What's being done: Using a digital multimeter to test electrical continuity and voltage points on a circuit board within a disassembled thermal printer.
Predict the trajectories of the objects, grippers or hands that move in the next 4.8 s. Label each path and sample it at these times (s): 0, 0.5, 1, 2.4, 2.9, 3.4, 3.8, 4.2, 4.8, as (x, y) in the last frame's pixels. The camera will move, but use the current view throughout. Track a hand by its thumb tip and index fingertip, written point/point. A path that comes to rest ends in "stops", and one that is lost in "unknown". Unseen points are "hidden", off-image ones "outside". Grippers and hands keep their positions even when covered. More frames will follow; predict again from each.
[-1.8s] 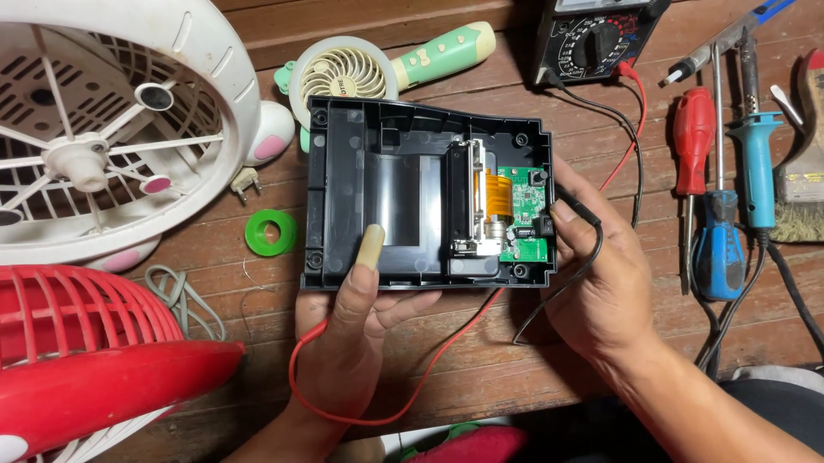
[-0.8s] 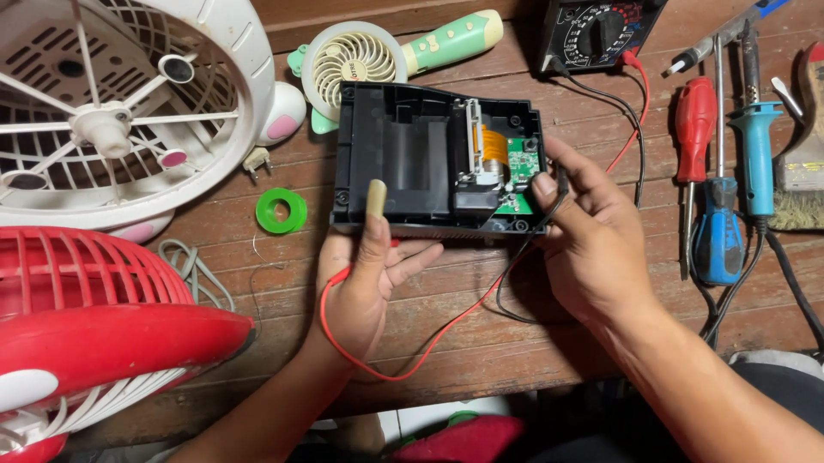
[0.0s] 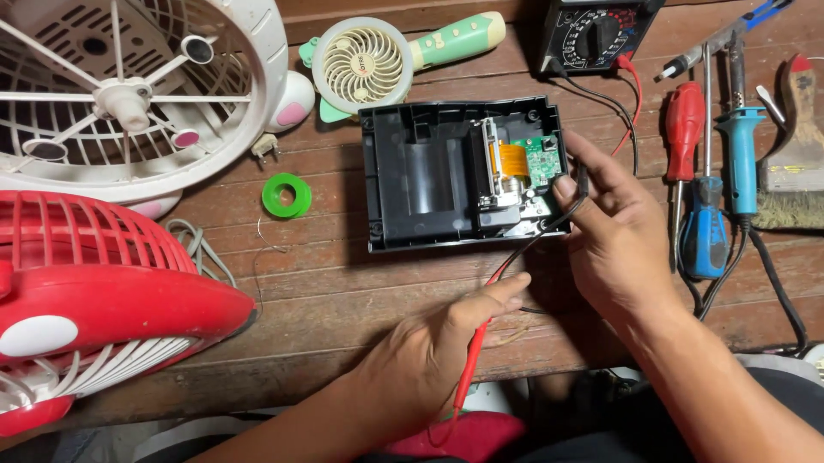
black thermal printer housing with circuit board: (463, 174) (441, 181) stops
red multimeter probe: (480, 328) (436, 291) (432, 290) (489, 242) (487, 241) (487, 239) (489, 236) stops
black multimeter probe: (581, 177) (545, 189) (539, 201) (554, 239) (545, 241) stops
left hand: (475, 338)/(503, 295) (457, 290)/(469, 272) (455, 283)/(463, 261) (487, 233)/(496, 247) (477, 230)/(492, 252) (483, 235)/(494, 249) (487, 237)/(497, 246) (490, 238)/(500, 246) (497, 242)/(498, 249)
right hand: (557, 188)/(569, 137) (524, 191)/(538, 145) (519, 202)/(528, 161) (540, 233)/(530, 214) (532, 236)/(520, 219) (530, 235)/(518, 219) (530, 233)/(515, 215) (531, 234)/(518, 216) (523, 233)/(512, 222)

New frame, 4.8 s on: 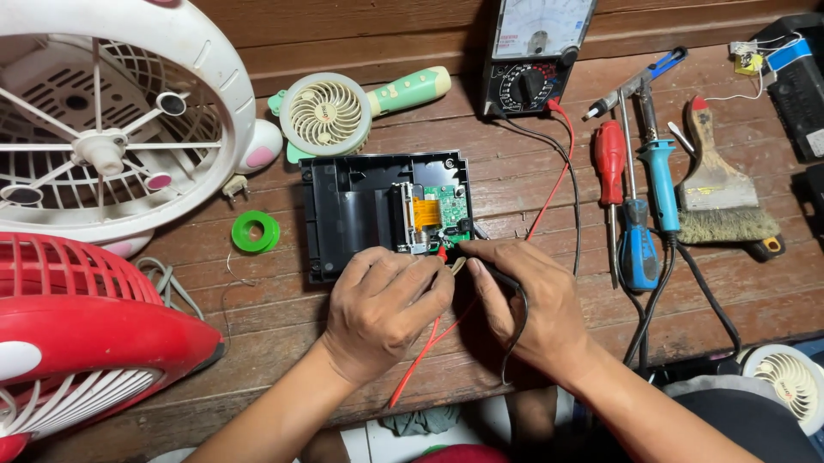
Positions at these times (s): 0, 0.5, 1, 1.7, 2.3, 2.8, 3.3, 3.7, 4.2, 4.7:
left hand: (443, 270)/(446, 277) (445, 271)/(449, 277) (443, 273)/(450, 276) (441, 272)/(447, 275) (438, 270)/(444, 277) (425, 271)/(441, 275) (418, 269)/(441, 273) (426, 273)/(441, 275) (427, 263)/(440, 271) (435, 265)/(442, 272)

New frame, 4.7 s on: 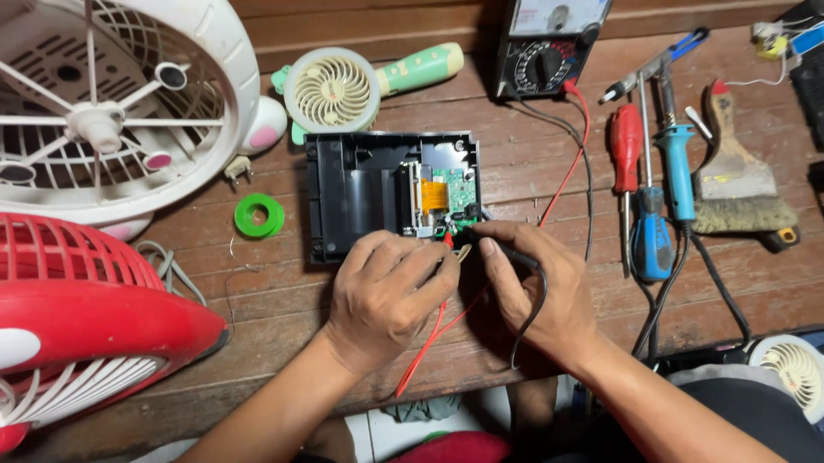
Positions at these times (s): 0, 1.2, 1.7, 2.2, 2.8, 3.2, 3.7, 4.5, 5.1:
red multimeter probe: (447, 250) (441, 250) (445, 251) (448, 250) (444, 253) (442, 251) (443, 248) (442, 249) (426, 260)
black multimeter probe: (507, 251) (502, 247) (504, 251) (505, 252) (503, 254) (500, 251) (500, 248) (501, 250) (534, 184)
left hand: (448, 254)/(455, 261) (444, 253)/(447, 263) (444, 256)/(450, 264) (446, 256)/(454, 262) (441, 255)/(450, 263) (440, 252)/(448, 261) (439, 249)/(448, 260) (437, 247)/(447, 258) (419, 255)/(437, 255)
right hand: (482, 241)/(475, 231) (482, 236)/(472, 229) (480, 238)/(470, 232) (482, 241)/(470, 233) (478, 244)/(469, 235) (478, 239)/(471, 233) (479, 238)/(470, 230) (480, 238)/(470, 230) (489, 201)/(497, 158)

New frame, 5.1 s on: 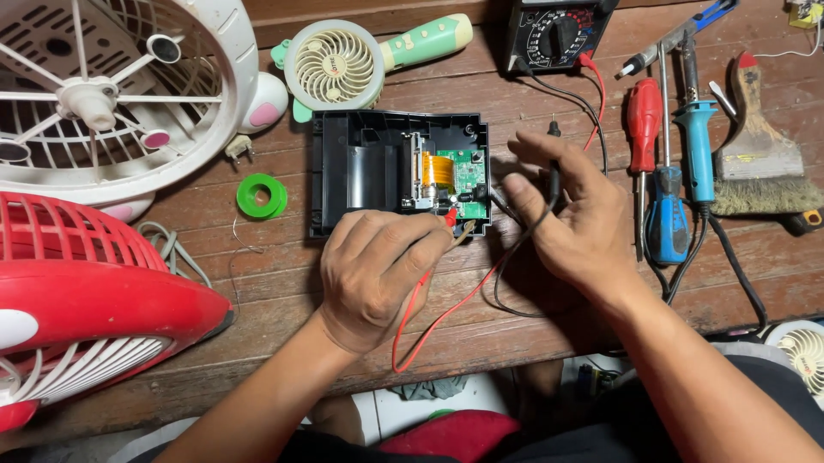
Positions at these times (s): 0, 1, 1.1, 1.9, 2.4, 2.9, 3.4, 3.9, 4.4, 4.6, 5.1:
black thermal printer housing with circuit board: (400, 174) (403, 178) (406, 179) (399, 170) (417, 168) stops
red multimeter probe: (439, 240) (376, 253) (380, 261) (351, 212) (366, 209) (405, 242) (407, 241) (414, 240) stops
black multimeter probe: (554, 161) (519, 139) (529, 147) (513, 195) (525, 193) (525, 198) (506, 240) (503, 249) stops
left hand: (432, 235)/(450, 236) (395, 244)/(391, 242) (402, 252)/(396, 251) (374, 203)/(369, 204) (393, 206)/(391, 208) (423, 236)/(415, 241) (418, 234)/(414, 242) (422, 234)/(418, 242) stops
right hand: (505, 179)/(514, 134) (485, 146)/(487, 122) (492, 162)/(497, 134) (471, 228)/(491, 201) (485, 233)/(501, 189) (513, 204)/(505, 167) (484, 244)/(477, 227) (482, 248)/(476, 242) (479, 250)/(474, 244) stops

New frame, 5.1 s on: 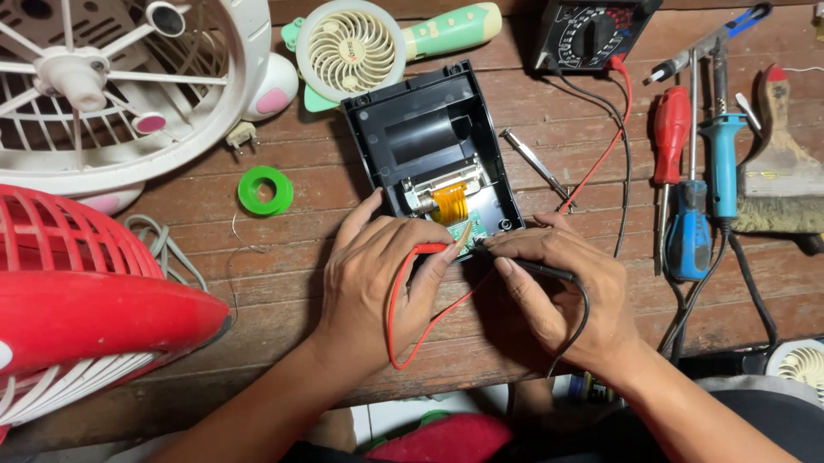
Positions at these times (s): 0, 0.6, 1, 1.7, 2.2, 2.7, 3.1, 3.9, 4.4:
red multimeter probe: (435, 247) (435, 251) (431, 255) (394, 250) (424, 267) (431, 267) (432, 275) (416, 289) (419, 286)
black multimeter probe: (528, 264) (530, 264) (573, 253) (562, 195) (514, 229) (519, 227) (513, 225) (499, 221) (505, 220)
left hand: (448, 245)/(445, 248) (450, 247)/(445, 251) (452, 250)/(444, 252) (409, 265)/(411, 248) (427, 291)/(446, 272) (430, 290)/(457, 272) (420, 299)/(459, 280) (412, 333)/(446, 293) (416, 316)/(449, 283)
right hand: (502, 264)/(494, 259) (504, 265)/(497, 254) (542, 239)/(526, 220) (540, 218)/(538, 180) (496, 284)/(478, 234) (503, 289)/(483, 237) (502, 292)/(482, 235) (489, 279)/(471, 222) (491, 283)/(474, 224)

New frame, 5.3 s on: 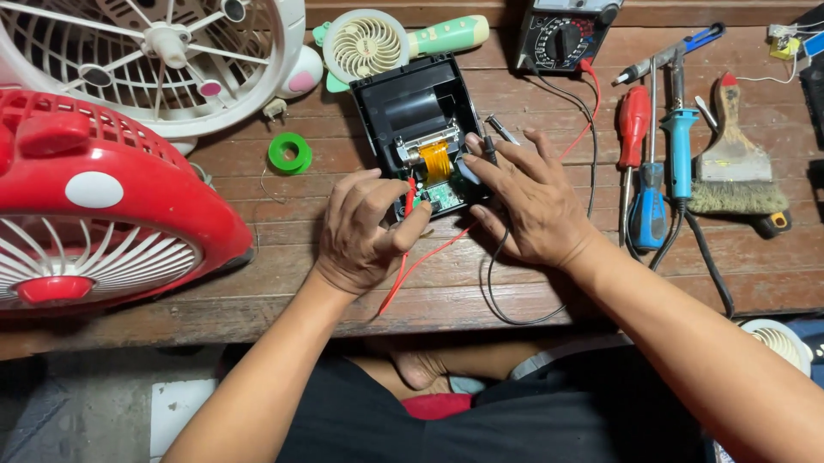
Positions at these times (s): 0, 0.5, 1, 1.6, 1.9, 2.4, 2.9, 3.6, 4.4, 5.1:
red multimeter probe: (409, 202) (408, 201) (408, 202) (405, 206) (405, 192) (416, 190) (408, 191) (410, 190) (414, 186) (414, 184)
black multimeter probe: (491, 158) (493, 156) (497, 144) (504, 171) (503, 180) (510, 175) (490, 189) (490, 197) (485, 190) (483, 191)
left hand: (409, 220)/(426, 209) (417, 211)/(426, 203) (413, 210)/(425, 206) (412, 212)/(413, 198) (411, 202)/(412, 192) (423, 196)/(425, 185) (418, 193)/(420, 183) (419, 191)/(424, 186) (422, 186)/(421, 188) (422, 184)/(422, 186)
right hand: (473, 208)/(462, 157) (473, 206)/(466, 154) (476, 197)/(472, 145) (484, 196)/(476, 149) (479, 187)/(470, 156) (483, 170)/(473, 159) (472, 188)/(462, 180) (460, 190)/(458, 187) (458, 184)/(455, 183) (454, 184)/(452, 186)

